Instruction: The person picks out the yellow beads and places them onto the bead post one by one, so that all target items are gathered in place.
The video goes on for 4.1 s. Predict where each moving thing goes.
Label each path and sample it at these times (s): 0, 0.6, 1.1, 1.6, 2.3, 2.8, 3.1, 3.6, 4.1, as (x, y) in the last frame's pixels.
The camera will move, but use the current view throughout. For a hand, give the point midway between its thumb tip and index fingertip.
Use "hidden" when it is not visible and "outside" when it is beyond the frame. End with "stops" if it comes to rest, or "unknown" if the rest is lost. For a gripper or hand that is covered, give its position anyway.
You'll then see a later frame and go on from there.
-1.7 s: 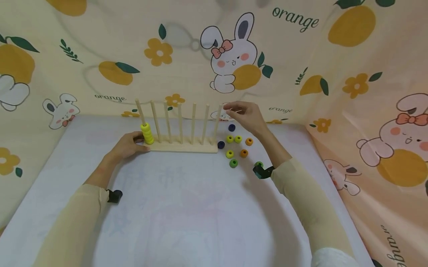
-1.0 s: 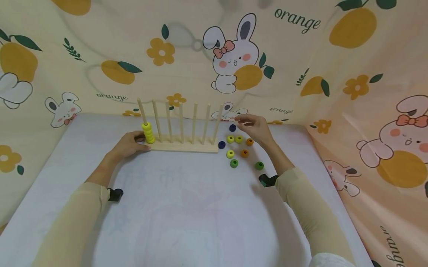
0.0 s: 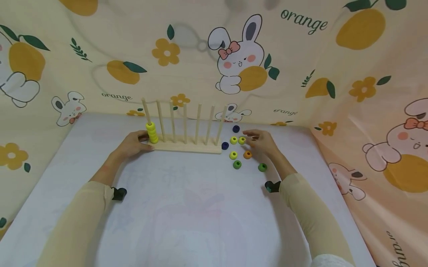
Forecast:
yellow bead: (242, 140) (242, 140) (244, 137) (247, 131) (249, 124) (248, 118) (245, 114) (241, 105) (230, 98)
right hand: (248, 137) (245, 140) (247, 137) (251, 132) (252, 124) (251, 118) (249, 114) (244, 106) (233, 98)

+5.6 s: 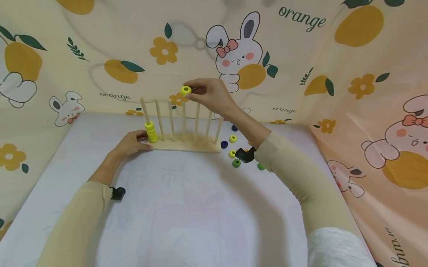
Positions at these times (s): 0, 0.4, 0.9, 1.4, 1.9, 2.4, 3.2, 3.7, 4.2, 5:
yellow bead: (186, 90) (173, 90) (159, 89) (150, 92) (142, 95) (141, 99) (148, 121) stops
right hand: (189, 92) (176, 91) (163, 90) (154, 92) (146, 96) (146, 100) (149, 94) (157, 86) (179, 85) (210, 93)

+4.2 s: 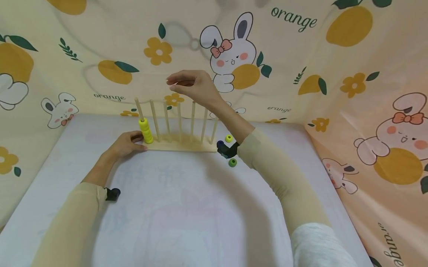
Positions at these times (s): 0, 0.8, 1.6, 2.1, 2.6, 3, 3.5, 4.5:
right hand: (174, 85) (205, 93) (228, 101) (234, 112) (236, 122) (235, 129) (234, 134) (231, 137)

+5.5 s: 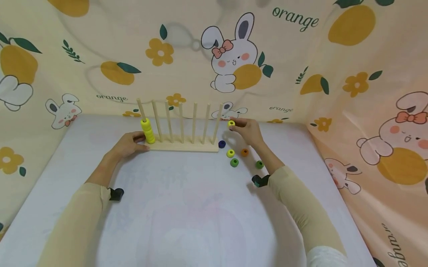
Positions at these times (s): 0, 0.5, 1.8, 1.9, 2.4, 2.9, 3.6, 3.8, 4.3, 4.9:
yellow bead: (231, 124) (232, 114) (213, 93) (209, 92) (192, 90) (174, 90) (151, 91) (145, 93) (137, 95) (138, 100)
right hand: (234, 123) (235, 114) (216, 93) (212, 93) (195, 91) (178, 90) (155, 92) (149, 93) (142, 96) (142, 100)

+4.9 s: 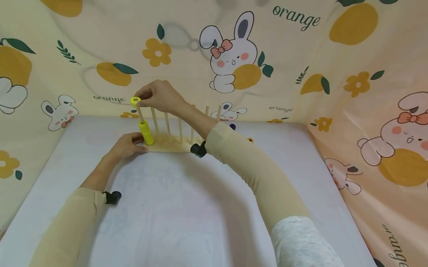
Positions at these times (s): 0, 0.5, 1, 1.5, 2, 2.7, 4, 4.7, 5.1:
yellow bead: (136, 102) (142, 119) stops
right hand: (140, 102) (143, 98) (156, 89) (181, 87) (203, 93) (222, 104) (239, 139) (235, 152) (231, 155)

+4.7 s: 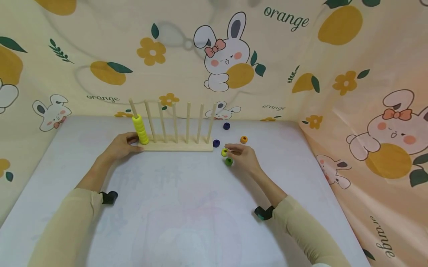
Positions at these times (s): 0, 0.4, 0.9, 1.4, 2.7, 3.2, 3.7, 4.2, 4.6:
yellow bead: (225, 152) (222, 154) (221, 155) (223, 146) (223, 108) (219, 95) (200, 91) (179, 88) (164, 87)
right hand: (230, 151) (225, 154) (223, 154) (225, 145) (225, 108) (220, 96) (202, 92) (181, 89) (167, 89)

